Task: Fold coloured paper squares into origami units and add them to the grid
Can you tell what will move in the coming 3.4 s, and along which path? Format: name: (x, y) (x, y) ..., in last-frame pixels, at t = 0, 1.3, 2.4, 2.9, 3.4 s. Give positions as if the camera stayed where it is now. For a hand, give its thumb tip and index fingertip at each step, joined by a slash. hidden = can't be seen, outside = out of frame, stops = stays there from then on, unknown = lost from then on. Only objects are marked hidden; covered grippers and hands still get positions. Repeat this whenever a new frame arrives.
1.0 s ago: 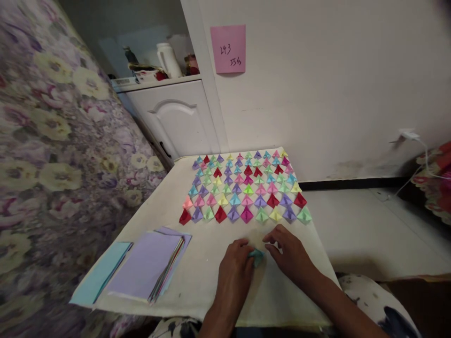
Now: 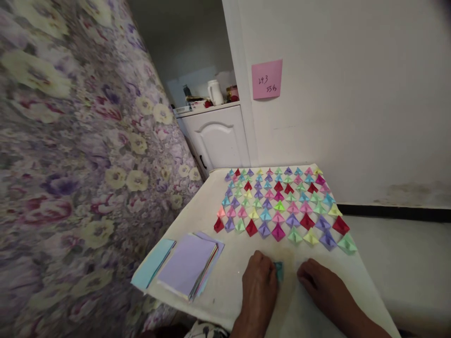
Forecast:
light blue origami unit: (278, 271) (257, 242) (275, 245) (270, 249) (264, 253)
left hand: (269, 271)/(276, 275) (252, 239)/(251, 247) (271, 244)/(268, 248) (265, 246)/(263, 254) (256, 251)/(259, 259)
right hand: (304, 276)/(303, 282) (292, 273)/(289, 274) unknown

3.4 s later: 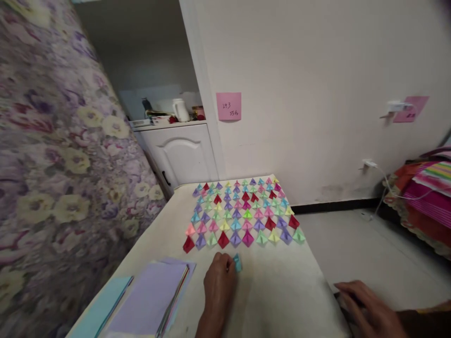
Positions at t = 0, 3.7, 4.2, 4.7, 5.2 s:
light blue origami unit: (237, 263) (308, 256) stops
left hand: (230, 264)/(233, 270) (296, 239)/(298, 247) unknown

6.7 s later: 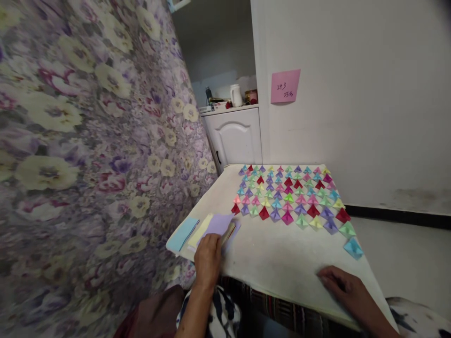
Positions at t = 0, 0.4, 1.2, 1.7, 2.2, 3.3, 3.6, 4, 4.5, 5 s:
lavender paper square: (218, 228) (280, 245) (292, 252) (292, 250) (296, 252) (295, 246) (297, 259) (299, 271) (296, 265) (303, 268)
left hand: (220, 242)/(224, 240) (277, 277)/(283, 269) (272, 244)/(277, 249) (281, 244)/(267, 229) (293, 254)/(289, 244) (289, 252)/(292, 249) (287, 248)/(286, 252) (290, 250)/(288, 253) (289, 252)/(284, 251) (302, 259)/(298, 250)
right hand: (322, 278)/(320, 280) (316, 243)/(297, 258) (313, 257)/(302, 257) (313, 249)/(305, 249) (314, 248)/(310, 248) (320, 252)/(319, 252) (317, 251)/(317, 253) (311, 261)/(310, 260) (310, 259)/(309, 257) (308, 261)/(305, 259)

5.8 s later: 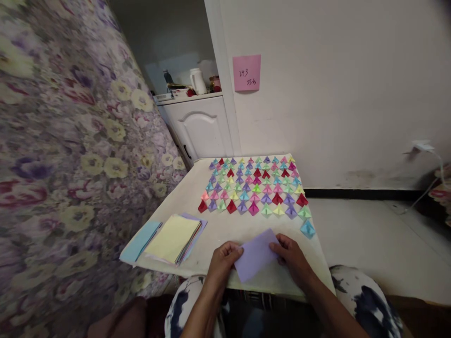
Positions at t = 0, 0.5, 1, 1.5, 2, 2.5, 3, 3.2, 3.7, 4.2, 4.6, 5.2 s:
lavender paper square: (256, 255) (255, 241) (245, 245) (238, 249) (242, 247) (248, 249) (249, 249) (246, 247) (248, 247) (257, 249) (261, 252) (261, 253)
left hand: (245, 249)/(241, 254) (233, 242)/(236, 241) (250, 249)/(250, 251) (246, 248)/(242, 242) (250, 251)/(252, 254) (257, 254)/(264, 269) (258, 254)/(258, 271) (256, 253)/(256, 270) (256, 255)/(254, 271) (260, 258)/(258, 269) (263, 261)/(261, 269) (253, 251)/(254, 262)
right hand: (270, 245)/(272, 248) (270, 243)/(269, 243) (263, 248)/(267, 254) (267, 252)/(263, 242) (264, 259)/(260, 256) (265, 252)/(270, 255) (266, 252)/(267, 240) (267, 249)/(269, 239) (266, 255)/(265, 245) (266, 258)/(265, 252) (265, 259)/(264, 260) (264, 260)/(262, 261)

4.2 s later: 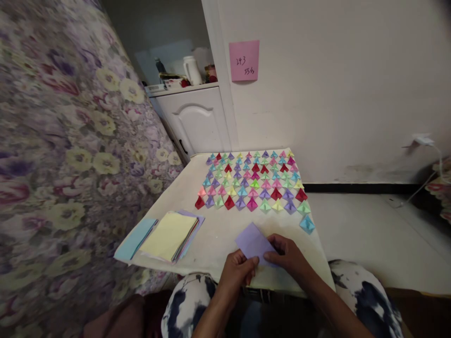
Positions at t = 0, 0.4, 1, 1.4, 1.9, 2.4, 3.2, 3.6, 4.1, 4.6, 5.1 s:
lavender paper square: (256, 246) (260, 249) (260, 250) (259, 253) (261, 261) (259, 256) (259, 266) (259, 263) (251, 263) (247, 265) (246, 266)
left hand: (259, 256)/(257, 267) (262, 259)/(260, 266) (251, 249)/(252, 260) (247, 247)/(249, 247) (254, 253)/(252, 246) (255, 253)/(257, 260) (246, 248)/(247, 258) (258, 260)/(261, 265) (260, 272)/(262, 278) (257, 273)/(260, 269) (258, 274)/(261, 268)
right hand: (265, 256)/(264, 249) (264, 257)/(263, 257) (263, 258)/(260, 258) (262, 261)/(259, 260) (260, 265)/(259, 266) (262, 261)/(264, 256) (262, 266)/(266, 268) (263, 262)/(266, 265) (261, 266)/(259, 265) (263, 263)/(256, 254) (263, 267)/(252, 262)

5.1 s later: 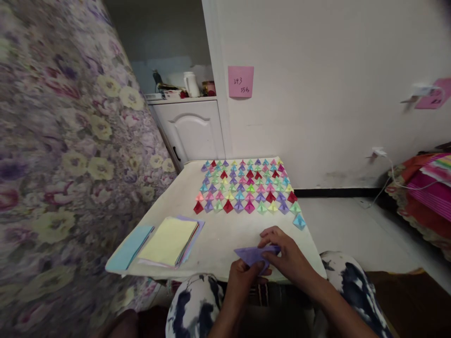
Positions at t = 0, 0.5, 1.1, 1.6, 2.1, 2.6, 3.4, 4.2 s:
lavender paper square: (254, 256) (254, 256) (254, 258) (258, 254) (261, 256) (260, 258) (259, 271) (264, 259)
left hand: (266, 261)/(266, 258) (265, 262)/(266, 257) (255, 260)/(260, 253) (258, 261)/(261, 248) (269, 277)/(269, 264) (257, 257)/(266, 267) (249, 272)/(254, 271) (257, 258)/(258, 262)
right hand: (270, 255)/(260, 250) (270, 256)/(262, 254) (268, 254)/(260, 254) (268, 260)/(257, 260) (270, 260)/(261, 262) (269, 265)/(262, 271) (279, 276)/(268, 279) (274, 267)/(275, 266)

